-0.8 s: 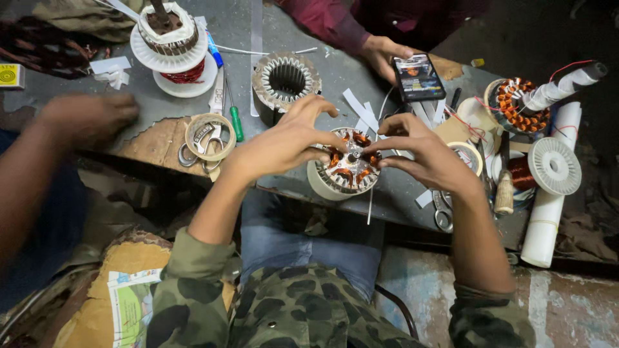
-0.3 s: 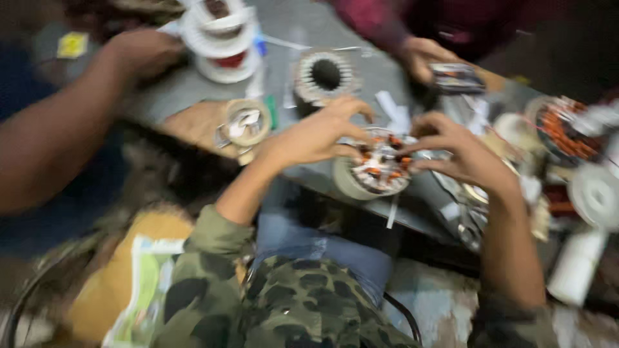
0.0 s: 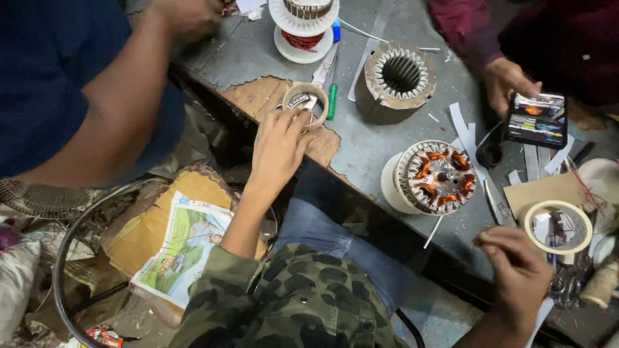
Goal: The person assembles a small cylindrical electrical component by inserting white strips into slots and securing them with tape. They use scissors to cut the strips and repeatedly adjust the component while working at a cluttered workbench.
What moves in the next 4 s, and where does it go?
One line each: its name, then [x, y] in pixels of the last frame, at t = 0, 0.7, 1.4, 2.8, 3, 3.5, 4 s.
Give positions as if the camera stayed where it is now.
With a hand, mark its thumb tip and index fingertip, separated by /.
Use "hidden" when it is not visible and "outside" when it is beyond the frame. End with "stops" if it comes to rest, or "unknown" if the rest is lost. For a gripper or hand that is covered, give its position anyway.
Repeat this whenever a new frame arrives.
beige masking tape roll: [306, 105] [379, 254] [413, 279] [481, 280] [502, 275] [537, 233] [540, 217]
left hand: [312, 139]/[310, 115] [366, 282]/[374, 261] [383, 255]/[390, 251] [403, 281]/[402, 273] [415, 259]/[415, 252] [427, 218]/[422, 211] [427, 215]/[416, 205]
right hand: [484, 243]/[484, 236] [365, 279]/[375, 259] [417, 304]/[435, 287] [438, 278]/[458, 273] [456, 265]/[467, 262] [473, 220]/[487, 215] [468, 211]/[483, 207]

